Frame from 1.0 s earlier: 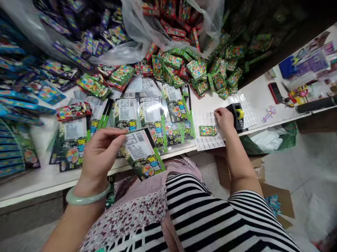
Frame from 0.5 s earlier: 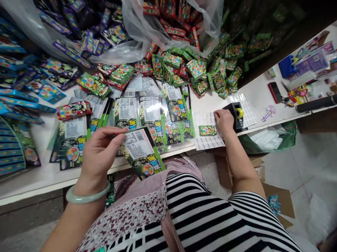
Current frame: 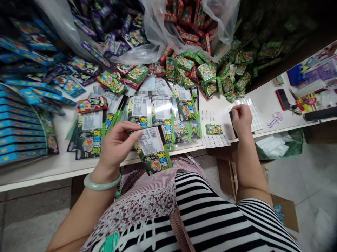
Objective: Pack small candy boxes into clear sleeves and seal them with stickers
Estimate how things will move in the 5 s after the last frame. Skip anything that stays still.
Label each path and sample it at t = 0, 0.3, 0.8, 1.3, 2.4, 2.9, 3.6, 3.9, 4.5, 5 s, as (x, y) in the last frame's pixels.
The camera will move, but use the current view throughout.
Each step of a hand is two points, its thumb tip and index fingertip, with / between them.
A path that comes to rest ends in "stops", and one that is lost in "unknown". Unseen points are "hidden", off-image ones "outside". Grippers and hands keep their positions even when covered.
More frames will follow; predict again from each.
clear sleeve with black-green printed card: (153, 150) (151, 152) (144, 158) (149, 156) (142, 126) (148, 127) (141, 127) (141, 129) (141, 131) (132, 133)
small green candy box: hidden hidden hidden hidden (226, 83) (187, 110) (179, 111) (168, 126) (164, 124) hidden
small clear sealing sticker: hidden (206, 110) (138, 134) (142, 131) hidden hidden hidden hidden hidden hidden
left hand: (140, 133)/(136, 130) (141, 133)/(138, 131) (133, 137)/(136, 138) (143, 135)/(138, 135) (127, 129)/(114, 122) (144, 141)/(138, 115) (141, 141)/(138, 113) (140, 143)/(134, 114) (142, 147)/(134, 116) (139, 149)/(123, 120)
right hand: (232, 110)/(233, 111) (203, 110)/(207, 110) (134, 134)/(143, 131) (141, 130)/(147, 128) (223, 84)/(227, 89) (187, 107)/(189, 104) (177, 120)/(175, 103) (176, 137)/(161, 126) (171, 135)/(158, 125) (150, 133)/(142, 121)

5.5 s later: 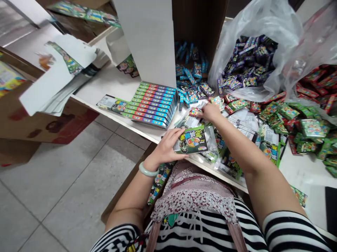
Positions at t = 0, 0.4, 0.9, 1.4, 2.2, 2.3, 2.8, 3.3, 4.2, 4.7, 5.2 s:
clear sleeve with black-green printed card: (191, 140) (181, 137) (197, 139) (207, 144) (210, 141) (211, 140) (202, 132) (194, 125) (217, 134) (217, 134) (208, 147)
small red candy box: (196, 112) (219, 114) (227, 138) (233, 149) (229, 141) (229, 138) hidden hidden hidden hidden hidden
small purple candy box: hidden hidden hidden hidden hidden hidden hidden (245, 88) (248, 135) (241, 139) (235, 151)
left hand: (188, 156)/(187, 127) (183, 151)/(179, 125) (195, 152)/(195, 127) (201, 157)/(207, 132) (204, 155)/(207, 129) (205, 154)/(207, 129) (200, 148)/(197, 120) (191, 140)/(191, 114) (217, 152)/(213, 125) (215, 150)/(212, 123) (202, 162)/(208, 134)
right hand: (196, 114)/(201, 111) (220, 116)/(218, 113) (228, 146)/(227, 130) (236, 156)/(224, 140) (228, 157)/(224, 130) (227, 152)/(226, 130) (239, 89)/(241, 86) (248, 90)/(250, 89) (243, 139)/(249, 129) (239, 146)/(244, 131) (238, 161)/(228, 144)

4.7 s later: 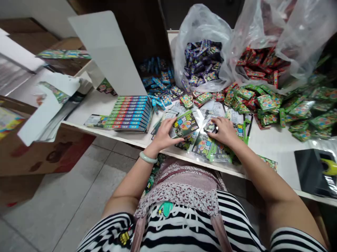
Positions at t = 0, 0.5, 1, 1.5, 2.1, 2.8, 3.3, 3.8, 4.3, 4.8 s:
clear sleeve with black-green printed card: (183, 125) (176, 138) (170, 131) (151, 135) (158, 134) (168, 134) (159, 131) (175, 140) (178, 142) (179, 139)
small purple candy box: (210, 127) (194, 135) hidden hidden hidden hidden hidden hidden hidden hidden
small blue candy box: hidden hidden hidden (155, 100) (193, 123) (200, 137) (192, 140) (193, 139) (195, 139) (192, 132)
left hand: (183, 140)/(177, 118) (173, 152)/(174, 127) (174, 147)/(167, 122) (153, 152)/(142, 126) (160, 149)/(153, 127) (168, 148)/(163, 126) (160, 146)/(154, 125) (173, 154)/(171, 129) (174, 156)/(175, 133) (182, 154)/(171, 131)
right hand: (209, 133)/(211, 119) (199, 143)/(187, 130) (183, 131)/(179, 124) (153, 105)/(155, 99) (193, 116)/(197, 115) (212, 138)/(217, 126) (199, 147)/(184, 138) (193, 148)/(181, 134) (195, 149)/(183, 129) (189, 146)/(191, 132)

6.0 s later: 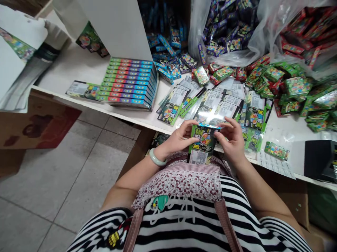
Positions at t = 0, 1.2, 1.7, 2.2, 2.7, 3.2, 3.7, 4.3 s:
left hand: (199, 142)/(198, 125) (202, 118)/(197, 120) (198, 121)/(197, 119) (202, 128)/(204, 122) (203, 127)/(204, 121) (204, 126)/(204, 120) (203, 125)/(205, 120) (205, 127)/(203, 123)
right hand: (214, 133)/(218, 120) (207, 120)/(212, 123) (207, 119)/(209, 122) (208, 117)/(209, 122) (208, 116)/(210, 120) stops

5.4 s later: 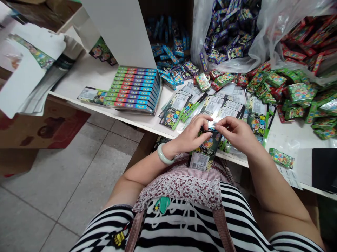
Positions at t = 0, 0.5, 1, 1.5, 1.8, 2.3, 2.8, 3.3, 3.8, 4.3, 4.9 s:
small clear sealing sticker: hidden hidden hidden hidden hidden hidden hidden (298, 142) (228, 128) (207, 125) hidden
left hand: (210, 133)/(206, 132) (207, 131)/(203, 130) (200, 129)/(196, 127) (199, 129)/(197, 131) (200, 133)/(200, 124) (201, 133)/(201, 127) (200, 129)/(199, 125) (203, 128)/(202, 124) (209, 131)/(206, 129) (208, 129)/(203, 127) (200, 127)/(196, 122)
right hand: (212, 125)/(216, 129) (213, 134)/(216, 133) (210, 132)/(207, 130) (210, 133)/(207, 134) (211, 132)/(208, 131) (216, 133)/(217, 137) (298, 136)/(294, 131) (299, 140)/(302, 143) (229, 128)/(235, 130) (204, 125)/(213, 125) (212, 128)/(213, 128)

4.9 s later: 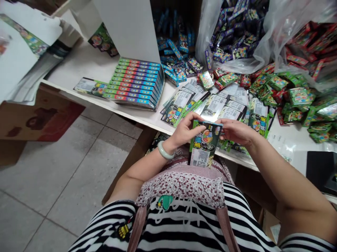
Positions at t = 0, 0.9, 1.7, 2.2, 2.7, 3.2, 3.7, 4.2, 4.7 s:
clear sleeve with black-green printed card: (204, 144) (177, 92) (116, 45) (125, 76) hidden hidden hidden hidden hidden
small green candy box: hidden (162, 73) (92, 21) hidden hidden hidden hidden hidden hidden
small red candy box: hidden (173, 88) (114, 43) hidden hidden hidden hidden hidden hidden
small purple candy box: hidden (181, 100) (130, 60) hidden hidden hidden hidden hidden hidden
small blue candy box: hidden (188, 110) (139, 71) hidden hidden hidden hidden hidden hidden
clear sleeve with black-green printed card: (177, 106) (177, 106) (177, 106) (177, 106) (177, 106) (177, 106) (182, 106) (188, 103) (188, 109)
left hand: (204, 125)/(200, 121) (129, 95)/(133, 89) (132, 86)/(133, 83) (104, 81)/(106, 77) (112, 81)/(109, 75) (183, 115)/(178, 102) (186, 123)/(179, 103) (182, 101)/(184, 93) (183, 108)/(181, 99)
right hand: (216, 127)/(216, 128) (180, 89)/(184, 86) (128, 48)/(125, 33) (136, 78)/(131, 75) (147, 83)/(143, 77) (194, 99)/(192, 96) (183, 103)/(185, 96) (189, 93)/(194, 97) (200, 116)/(206, 95)

